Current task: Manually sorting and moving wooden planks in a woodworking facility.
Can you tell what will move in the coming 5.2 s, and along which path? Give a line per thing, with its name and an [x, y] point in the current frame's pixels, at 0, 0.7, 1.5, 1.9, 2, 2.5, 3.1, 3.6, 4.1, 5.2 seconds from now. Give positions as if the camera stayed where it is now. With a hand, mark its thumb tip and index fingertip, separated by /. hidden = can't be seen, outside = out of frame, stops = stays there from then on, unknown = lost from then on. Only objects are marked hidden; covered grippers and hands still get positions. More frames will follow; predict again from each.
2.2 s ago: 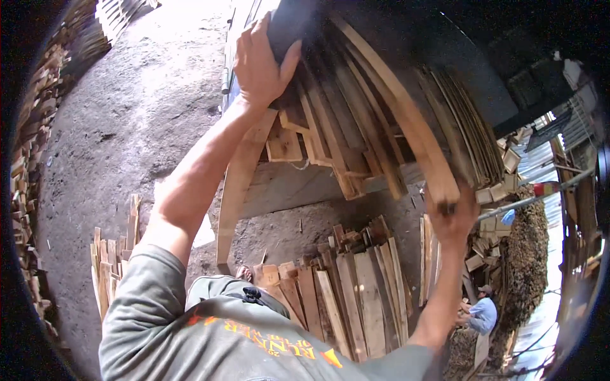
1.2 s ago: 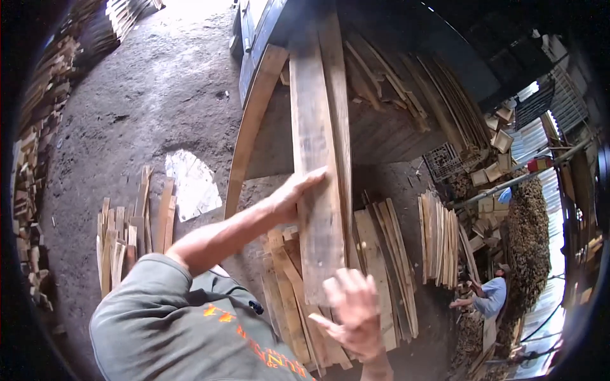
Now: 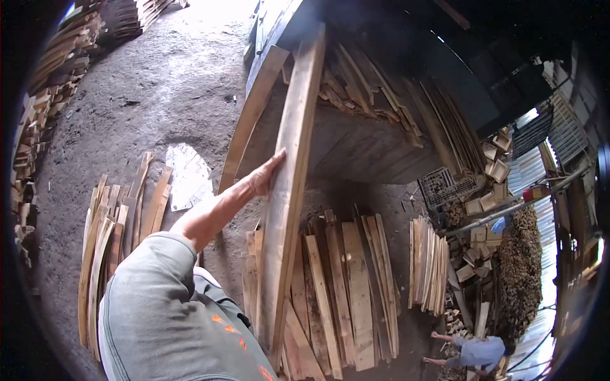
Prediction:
thick weathered gray plank: [286, 190] [309, 277] [258, 148] [253, 126] [254, 126] [257, 125] [264, 127] [266, 141] [264, 156] [280, 226]
thin pale wooden plank: [301, 190] [374, 302] [278, 179] [268, 143] [269, 142] hidden hidden hidden hidden [274, 249]
left hand: [283, 151]/[298, 165] [288, 299]/[292, 285] [139, 232]/[139, 240] [165, 204]/[165, 207] [182, 176]/[182, 177] [257, 78]/[262, 65] [272, 70]/[285, 59] [268, 65]/[283, 50] [263, 101]/[289, 115] [291, 257]/[313, 190]
right hand: [277, 337]/[296, 331] [427, 303]/[433, 269] [241, 164]/[254, 162] [247, 126]/[262, 129] [247, 128]/[262, 131] [245, 131]/[255, 135] [249, 133]/[263, 138] [248, 151]/[266, 152] [243, 171]/[255, 176] [254, 239]/[268, 232]

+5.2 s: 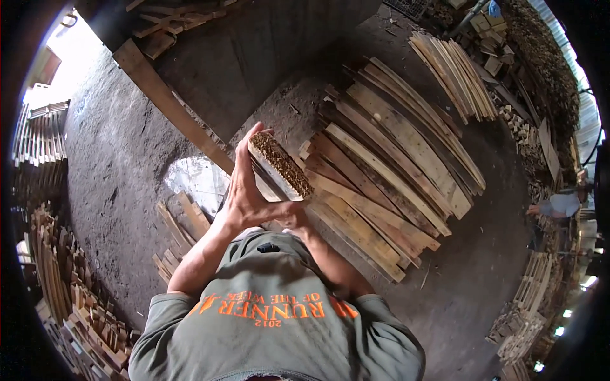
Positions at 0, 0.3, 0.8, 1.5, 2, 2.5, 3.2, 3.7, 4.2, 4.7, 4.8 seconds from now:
thick weathered gray plank: [276, 171] [253, 178] [217, 165] [221, 177] [174, 223] [151, 324] outside [188, 310] stops
thin pale wooden plank: [291, 195] [317, 171] [417, 173] [422, 182] [390, 173] hidden hidden hidden hidden hidden hidden
left hand: [301, 210]/[258, 125] [291, 206]/[249, 135] [262, 184]/[203, 135] [280, 207]/[219, 147] [153, 238]/[118, 239] outside outside [250, 323]/[263, 323] [215, 269]/[220, 271] [219, 213]/[213, 211] [209, 195]/[202, 192]
right hand: [270, 200]/[275, 182] [304, 179]/[303, 172] [491, 198]/[488, 197] [460, 226]/[454, 224] [348, 231]/[348, 233] [314, 222]/[317, 219] [267, 265]/[269, 259] [335, 259]/[338, 256] [331, 245]/[332, 246] [349, 242]/[351, 243] [345, 228]/[346, 229]

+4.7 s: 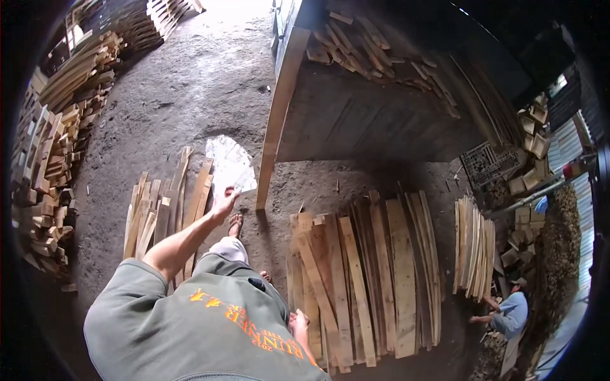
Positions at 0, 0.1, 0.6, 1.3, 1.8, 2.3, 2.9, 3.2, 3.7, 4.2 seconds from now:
pair of light tan planks: hidden hidden [338, 10] [330, 23] [311, 186] [295, 189] [310, 204] [311, 168] [289, 119] [296, 132]
left hand: [240, 191]/[234, 187] [249, 172]/[244, 167] [211, 205]/[209, 208] [241, 158]/[242, 161] [300, 81]/[331, 93] [293, 134]/[308, 142] [268, 227]/[289, 217] [265, 191]/[278, 187] [200, 175]/[199, 179] [187, 200]/[186, 206]
right hand: [298, 308]/[298, 310] [305, 293]/[306, 295] [336, 40]/[347, 16] [337, 51]/[344, 33] [291, 343]/[313, 342] [281, 333]/[294, 331] [312, 153]/[398, 127] [284, 131]/[327, 125] [289, 111]/[298, 111] [281, 134]/[290, 137]

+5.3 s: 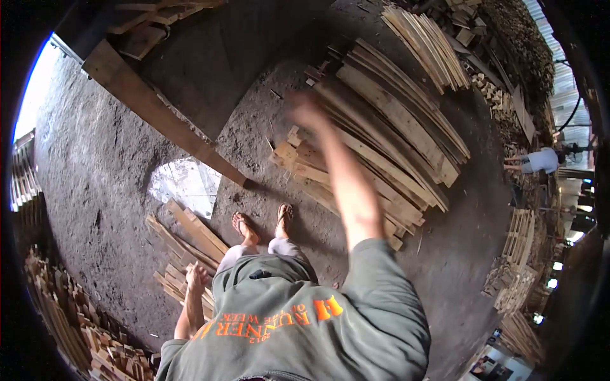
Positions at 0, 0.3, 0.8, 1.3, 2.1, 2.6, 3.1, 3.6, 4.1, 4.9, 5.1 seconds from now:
cracked wooden plank: hidden hidden hidden outside outside outside outside [346, 99] [412, 118] [346, 184] [304, 163]
smooth light brown plank: hidden hidden hidden outside outside outside outside [378, 49] [426, 119] [403, 190] [385, 165]
left hand: [197, 261]/[197, 268] [188, 252]/[189, 258] [116, 126]/[101, 123] unknown
right hand: [288, 116]/[291, 103] [266, 208]/[264, 198] [297, 201]/[299, 198] [274, 17]/outside outside outside [493, 207]/[509, 178] [403, 249]/[409, 240] [428, 245]/[436, 232] [348, 221]/[400, 159] [274, 195]/[316, 142]

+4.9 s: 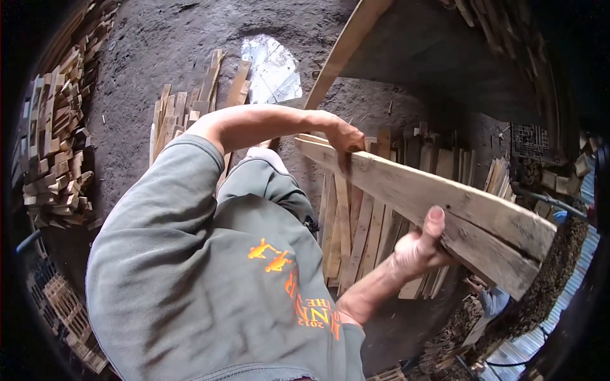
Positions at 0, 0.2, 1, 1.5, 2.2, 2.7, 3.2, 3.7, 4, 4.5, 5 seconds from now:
cracked wooden plank: [424, 200] [420, 158] [374, 14] [382, 11] [443, 131] [394, 109] [332, 120] [199, 111] [107, 188] [118, 232] [159, 157]
smooth light brown plank: [438, 246] [453, 219] [398, 9] [399, 13] [393, 193] [462, 282] [384, 217] hidden hidden hidden hidden
left hand: [343, 175]/[358, 165] [339, 147]/[356, 139] [217, 114]/[216, 114] [317, 43]/[313, 24] [448, 165]/[469, 103] [413, 128]/[429, 59] [348, 148]/[326, 46] [112, 85]/[116, 65] [42, 260]/[38, 247] [109, 276]/[105, 275] [147, 257]/[153, 253]
right hand: [440, 213]/[479, 221] [428, 145]/[465, 157] outside/[395, 4] [378, 8]/[387, 11] [401, 204]/[412, 196] [505, 287]/[505, 282] [360, 163]/[365, 154] [325, 209]/[330, 202] [318, 191]/[322, 186] [285, 206]/[289, 198] [295, 200]/[299, 193]

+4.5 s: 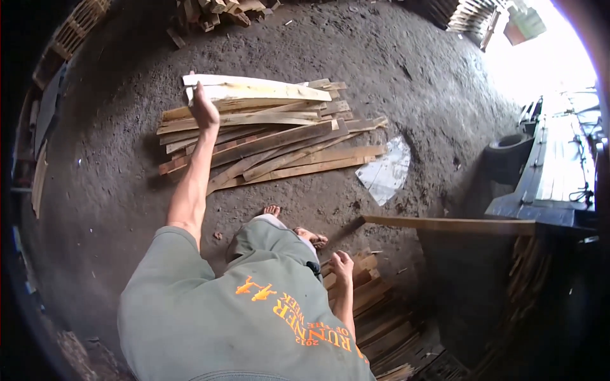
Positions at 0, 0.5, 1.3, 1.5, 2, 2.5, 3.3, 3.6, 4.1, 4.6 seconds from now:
bunch of reddish wooden planks: hidden hidden hidden hidden [529, 292] [529, 292] [536, 283] [532, 292] [478, 361] [418, 356]
left hand: [199, 79]/[191, 70] [196, 123]/[200, 129] [381, 197]/[379, 189] [474, 220]/[479, 206] [564, 231]/[571, 212] [563, 226]/[570, 211] [561, 231]/[569, 215] [563, 231]/[570, 216] [518, 300]/[508, 306] [482, 343]/[471, 350]
right hand: [334, 254]/[337, 252] [341, 258]/[343, 256] [362, 298]/[361, 298] [398, 317]/[400, 318] [512, 311]/[521, 317] [537, 306]/[537, 306] [524, 296]/[534, 297] [518, 312]/[526, 312] outside [304, 360]/[305, 364]

